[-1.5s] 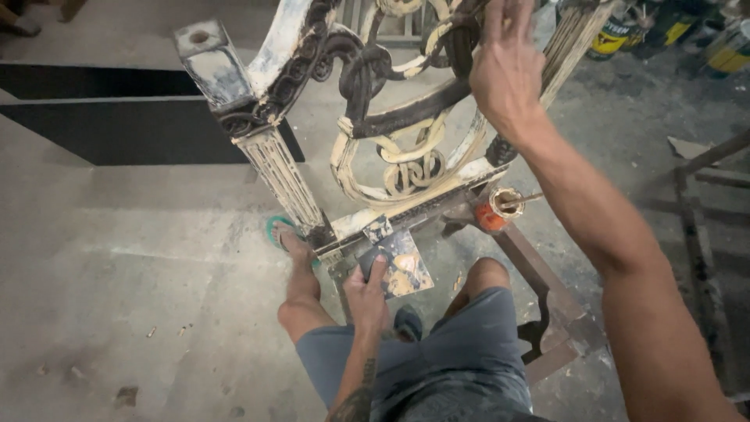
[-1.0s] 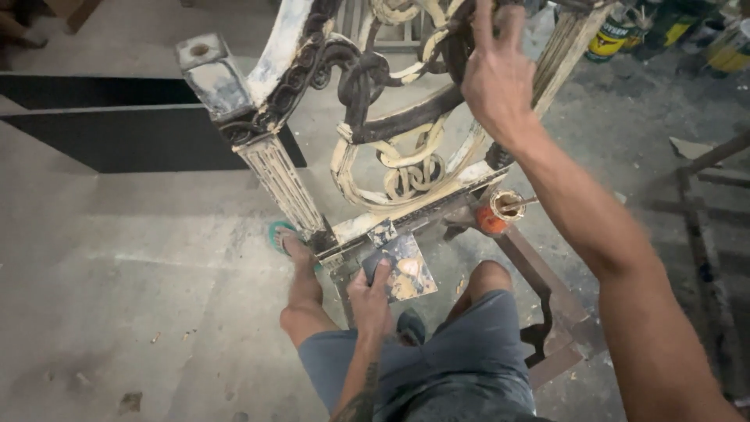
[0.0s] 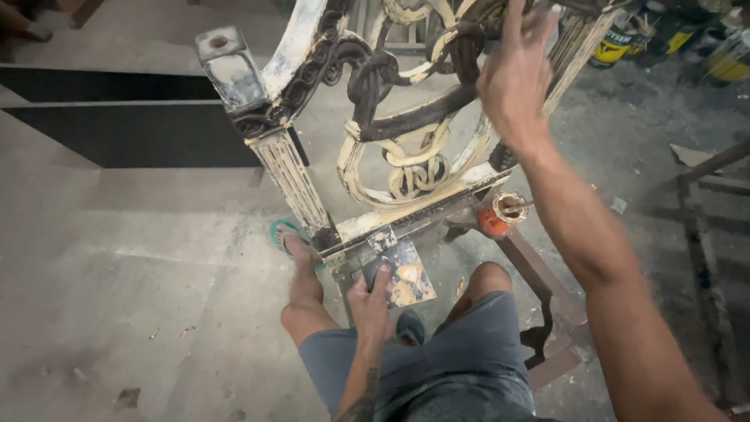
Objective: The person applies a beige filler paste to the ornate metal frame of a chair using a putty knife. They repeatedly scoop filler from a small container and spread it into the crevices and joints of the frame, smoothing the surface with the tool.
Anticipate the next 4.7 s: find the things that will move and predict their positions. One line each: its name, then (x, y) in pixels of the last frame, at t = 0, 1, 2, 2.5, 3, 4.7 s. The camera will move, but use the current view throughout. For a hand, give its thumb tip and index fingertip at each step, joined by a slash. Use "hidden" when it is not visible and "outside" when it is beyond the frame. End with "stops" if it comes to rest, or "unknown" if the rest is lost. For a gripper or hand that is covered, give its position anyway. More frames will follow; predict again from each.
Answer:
wide dark scraper blade with beige filler: (400, 274) (405, 266) (415, 215) (414, 229) (418, 233) (425, 241)
small putty knife: (382, 240) (387, 235) (397, 179) (397, 193) (403, 197) (414, 205)
left hand: (384, 267)/(383, 289) (387, 260)/(389, 270) (402, 212)/(400, 203) (398, 222)/(385, 257) (403, 226)/(407, 232) (415, 232)/(423, 238)
right hand: (510, 50)/outside (492, 147)/(488, 135) (525, 160)/(505, 128) unknown

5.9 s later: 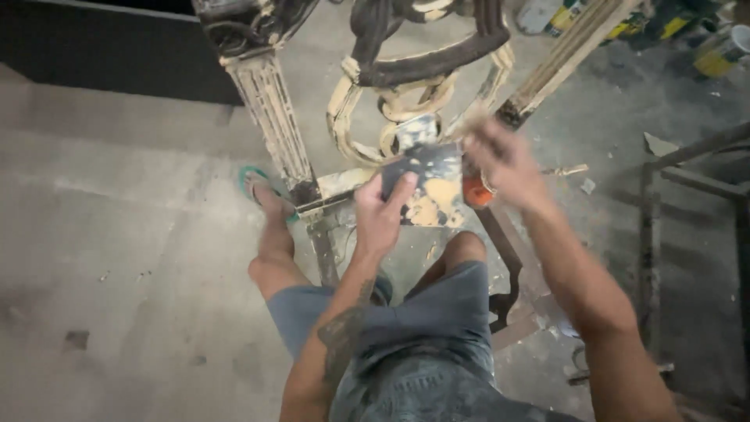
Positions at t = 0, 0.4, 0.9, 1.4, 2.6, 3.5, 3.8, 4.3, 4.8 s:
wide dark scraper blade with beige filler: (424, 185) (461, 194) (455, 211) (453, 212) (402, 176) (409, 198) (407, 198) (395, 203) (393, 206)
small putty knife: (418, 135) (476, 102) (527, 33) outside (396, 108) (404, 139) (401, 142) (388, 147) (384, 149)
left hand: (413, 177)/(410, 193) (454, 166)/(454, 165) (445, 193)/(451, 182) (444, 196)/(445, 185) (390, 161)/(391, 149) (395, 182)/(396, 173) (393, 185)/(394, 176) (381, 187)/(382, 180) (379, 190)/(382, 183)
right hand: (473, 137)/(462, 135) (493, 101)/(495, 106) unknown

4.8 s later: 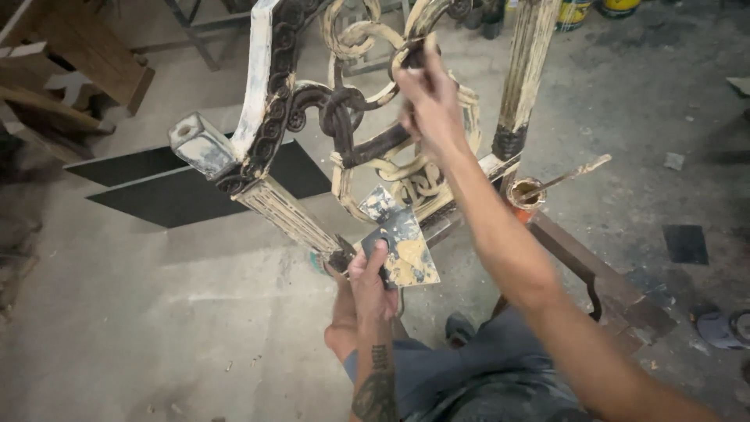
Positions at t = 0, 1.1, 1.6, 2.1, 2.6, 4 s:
wide dark scraper blade with beige filler: (401, 251) (456, 218) (415, 191) (389, 180) (398, 234) (401, 258)
small putty knife: (380, 206) (443, 169) (474, 198) (480, 169) (466, 44) (473, 46)
left hand: (383, 241)/(388, 234) (445, 200)/(446, 202) (405, 190)/(416, 209) (380, 191)/(395, 203) (383, 236)/(393, 239) (386, 263)/(391, 267)
right hand: (398, 70)/(435, 36) (448, 178)/(449, 168) (475, 217)/(461, 194) (471, 187)/(459, 165) (429, 60)/(464, 31) (448, 68)/(463, 43)

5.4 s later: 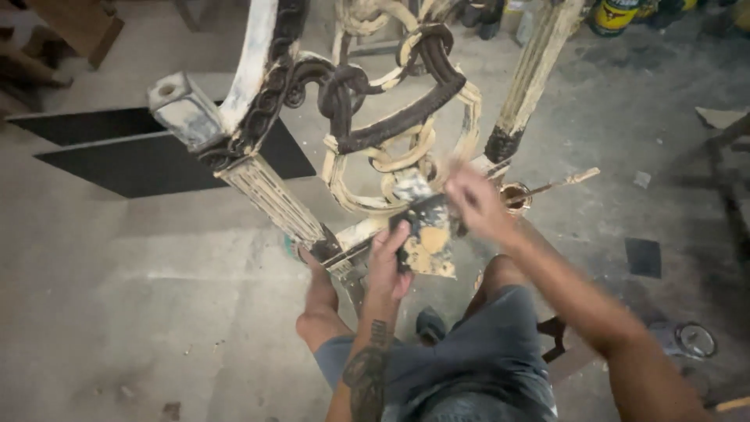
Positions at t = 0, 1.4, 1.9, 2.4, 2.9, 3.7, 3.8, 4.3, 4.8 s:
wide dark scraper blade with beige filler: (424, 238) (431, 246) (432, 248) (435, 248) (433, 250) (412, 188) (408, 188) (401, 208) (407, 211)
small putty knife: (412, 189) (420, 204) (420, 206) (425, 205) (422, 205) (393, 153) (385, 151) (374, 174) (383, 177)
left hand: (409, 220)/(410, 221) (417, 235)/(420, 233) (417, 237)/(419, 237) (422, 237)/(424, 232) (419, 241)/(421, 235) (401, 187)/(404, 181) (395, 188)/(395, 180) (382, 204)/(385, 199) (390, 206)/(398, 207)
right hand: (450, 178)/(442, 174) (484, 53)/(498, 4) (487, 50)/(485, 4) (478, 57)/outside (485, 68)/(495, 21) (471, 223)/(448, 208) (476, 207)/(457, 190) (496, 51)/(503, 3) (514, 51)/(499, 1)

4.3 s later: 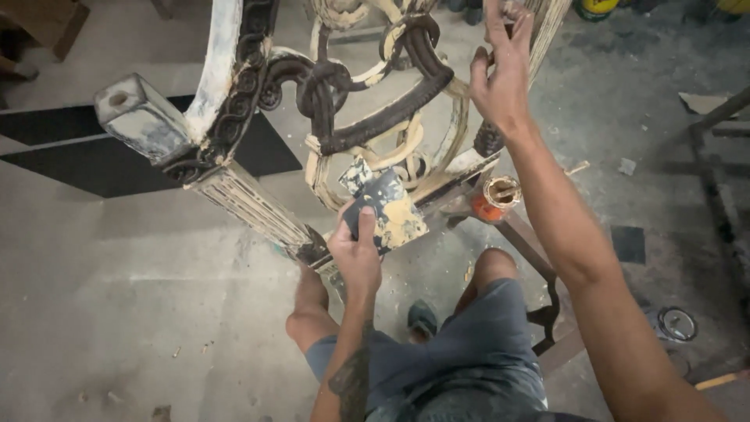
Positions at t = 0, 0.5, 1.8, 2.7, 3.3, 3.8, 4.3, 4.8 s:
wide dark scraper blade with beige filler: (387, 212) (393, 215) (403, 223) (403, 228) (403, 232) (396, 235) stops
small putty knife: (357, 178) (367, 181) (378, 187) (378, 191) (379, 195) (372, 196) (381, 196) (377, 202)
left hand: (367, 210)/(370, 203) (375, 211)/(384, 212) (384, 218)/(391, 218) (385, 224)/(380, 230) (386, 227)/(373, 261) (379, 229)/(385, 244) (389, 229)/(388, 257) (386, 233)/(385, 254)
right hand: (481, 45)/outside (501, 45)/outside (472, 54)/(460, 10) (444, 50)/outside (443, 61)/(461, 9) (473, 58)/(440, 6) (479, 56)/(440, 10) (486, 47)/(442, 16)

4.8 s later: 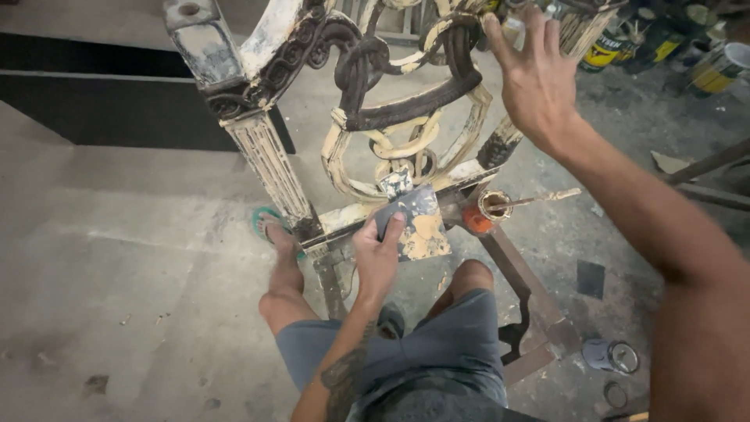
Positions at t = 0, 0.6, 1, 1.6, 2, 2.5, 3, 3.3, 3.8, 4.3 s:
wide dark scraper blade with beige filler: (412, 224) (422, 232) (419, 235) (414, 220) (447, 206) (443, 217) (431, 218) (419, 209) (435, 162) (431, 166)
small putty knife: (396, 185) (412, 192) (406, 195) (399, 178) (439, 152) (517, 28) (522, 31) (508, 114) (496, 158) (477, 162)
left hand: (400, 216)/(394, 237) (412, 222)/(410, 241) (407, 224)/(413, 229) (399, 215)/(400, 234) (438, 185)/(438, 193) (432, 201)/(436, 205) (421, 203)/(426, 197) (405, 194)/(405, 194) (417, 157)/(418, 157) (418, 164)/(424, 178)
right hand: (525, 59)/(494, 19) (513, 65)/(480, 28) (493, 62)/(481, 14) (489, 113)/(484, 125) (454, 185)/(446, 183) (528, 32)/(527, 13) (534, 39)/(528, 46) (516, 116)/(513, 125) (507, 159)/(512, 170) (478, 167)/(485, 177)

